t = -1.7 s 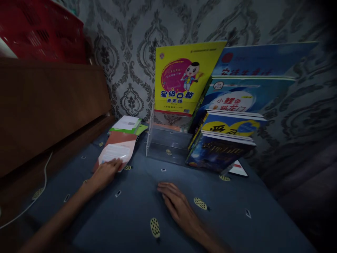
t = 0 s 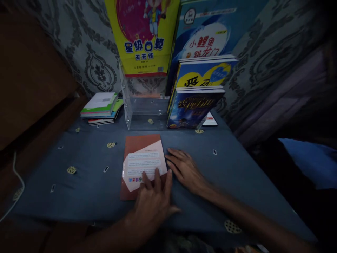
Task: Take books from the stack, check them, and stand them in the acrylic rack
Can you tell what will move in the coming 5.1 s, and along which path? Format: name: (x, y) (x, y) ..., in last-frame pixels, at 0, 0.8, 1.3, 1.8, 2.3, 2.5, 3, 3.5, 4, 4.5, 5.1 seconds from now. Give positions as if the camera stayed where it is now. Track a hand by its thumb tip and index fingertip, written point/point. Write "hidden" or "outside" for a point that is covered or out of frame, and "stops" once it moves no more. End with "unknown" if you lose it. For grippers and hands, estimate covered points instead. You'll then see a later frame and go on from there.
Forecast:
red-brown picture puzzle book: (144, 166) (148, 166) (148, 164) (148, 165) (147, 165) (147, 166) (145, 167) (144, 167) (145, 167) (143, 166) (149, 176)
left hand: (176, 211)/(169, 174) (138, 152)/(137, 142) (138, 152)/(138, 142) (158, 171)/(163, 161) (159, 145)/(160, 136) (160, 157)/(162, 145) (165, 211)/(175, 196) (125, 213)/(137, 199) (124, 208)/(133, 194) (123, 205)/(126, 182) (130, 233)/(135, 209)
right hand: (169, 162)/(164, 156) (152, 146)/(149, 135) (168, 188)/(163, 160) (169, 195)/(164, 164) (169, 194)/(164, 166) (169, 194)/(163, 166) (173, 188)/(164, 169) (171, 194)/(160, 178) (132, 170)/(123, 162) (129, 179)/(119, 170) (170, 230)/(162, 209)

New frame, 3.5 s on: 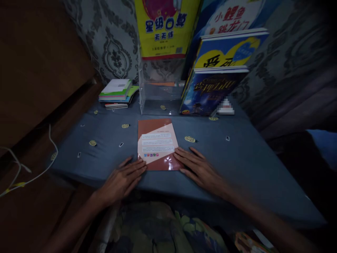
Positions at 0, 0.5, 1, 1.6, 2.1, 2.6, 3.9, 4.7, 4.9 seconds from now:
red-brown picture puzzle book: (157, 143) (158, 143) (156, 142) (160, 152) (168, 169) (171, 129) (160, 143) (159, 140) (160, 139)
left hand: (139, 177)/(150, 167) (138, 173)/(146, 164) (137, 171)/(140, 152) (143, 191)/(147, 175) (139, 189)/(151, 178) (145, 132)/(148, 126) (145, 127)/(147, 119) (167, 145)/(174, 138) (170, 165)/(182, 162)
right hand: (181, 168)/(171, 154) (145, 147)/(137, 140) (142, 154)/(134, 146) (177, 195)/(172, 175) (200, 207)/(188, 194) (190, 138)/(183, 135) (158, 128)/(155, 121) (172, 125)/(167, 119) (171, 125)/(167, 119)

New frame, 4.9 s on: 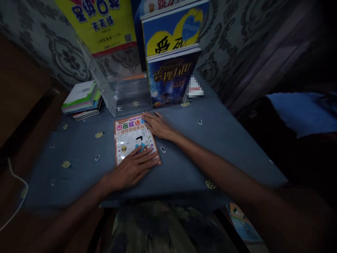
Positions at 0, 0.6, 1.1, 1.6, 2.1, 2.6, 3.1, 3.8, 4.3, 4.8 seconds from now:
red-brown picture puzzle book: (135, 141) (136, 142) (130, 145) (127, 148) (129, 146) (128, 147) (128, 142) (127, 143) (126, 143) (131, 144)
left hand: (148, 167)/(159, 160) (138, 153)/(139, 139) (123, 132)/(125, 125) (149, 133)/(143, 130) (139, 125)/(140, 133) (133, 174)/(140, 145) (134, 167)/(140, 156) (130, 163)/(136, 150) (119, 132)/(119, 122) (119, 132)/(119, 122)
right hand: (144, 123)/(140, 117) (145, 124)/(140, 118) (146, 122)/(140, 119) (152, 114)/(144, 111) (156, 106)/(150, 104) (146, 120)/(139, 118) (142, 126)/(136, 122) (145, 169)/(138, 147) (134, 163)/(133, 147) (120, 131)/(125, 119)

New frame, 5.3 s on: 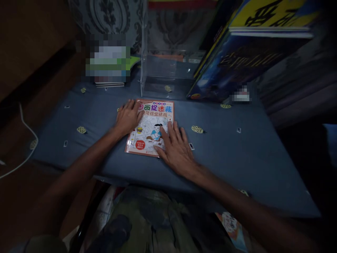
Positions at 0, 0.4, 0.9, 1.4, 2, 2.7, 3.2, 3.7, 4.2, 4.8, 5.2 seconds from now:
yellow workbook with cartoon cover: (182, 4) (182, 4) (182, 4) (182, 4) (182, 4) (182, 4) outside outside hidden hidden hidden
red-brown picture puzzle book: (151, 127) (151, 127) (160, 119) (169, 106) (167, 114) (161, 100) (162, 98) (162, 97) (164, 94) (165, 93) (164, 99)
left hand: (143, 112)/(142, 103) (138, 108)/(136, 103) (145, 88)/(146, 91) (149, 94)/(142, 89) (169, 124)/(155, 100) unknown
right hand: (154, 147)/(159, 128) (155, 146)/(159, 127) (182, 107)/(171, 107) (197, 98)/(188, 91) (188, 110)/(185, 96) (175, 106)/(176, 100) (179, 104)/(171, 100) (178, 106)/(169, 100) (179, 103)/(168, 99) (178, 104)/(169, 97) (201, 70)/(184, 80)

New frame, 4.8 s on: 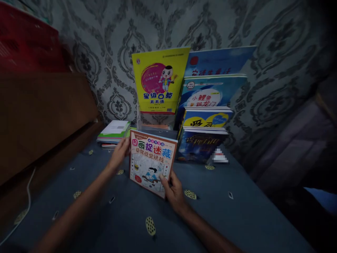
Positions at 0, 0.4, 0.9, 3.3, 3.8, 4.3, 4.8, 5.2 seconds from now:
red-brown picture puzzle book: (151, 164) (150, 171) (152, 169) (154, 94) (156, 100) (158, 106) stops
left hand: (129, 137)/(133, 139) (134, 151)/(138, 152) (140, 163)/(141, 154) unknown
right hand: (161, 174)/(155, 166) (169, 155)/(163, 156) (169, 155)/(165, 151) (169, 88)/(166, 85) unknown

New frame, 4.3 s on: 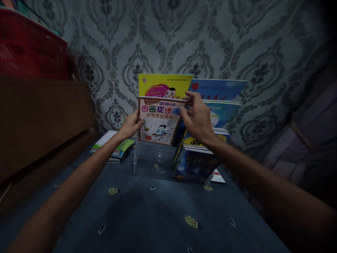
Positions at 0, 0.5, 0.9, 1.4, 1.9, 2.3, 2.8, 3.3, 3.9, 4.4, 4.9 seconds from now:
thin white booklet: (107, 138) (107, 138) (107, 138) (107, 138) (107, 138) (107, 138) (111, 141) (106, 156) (122, 217) (131, 214) (138, 211)
left hand: (142, 122)/(145, 115) (142, 121)/(142, 117) (142, 120)/(140, 111) (141, 117)/(140, 111) (141, 118)/(138, 110) (124, 131)/(120, 123) (114, 154)/(113, 149) (108, 176)/(112, 174) (135, 216)/(143, 206) (115, 191)/(119, 187) (117, 197)/(118, 196)
right hand: (180, 108)/(179, 94) (173, 127)/(163, 122) (168, 131)/(161, 124) (164, 133)/(158, 127) (164, 135)/(158, 129) (164, 138)/(158, 133) (162, 146)/(155, 142) (145, 190)/(138, 188) (145, 210)/(136, 202) (151, 210)/(140, 202) (124, 210)/(120, 196)

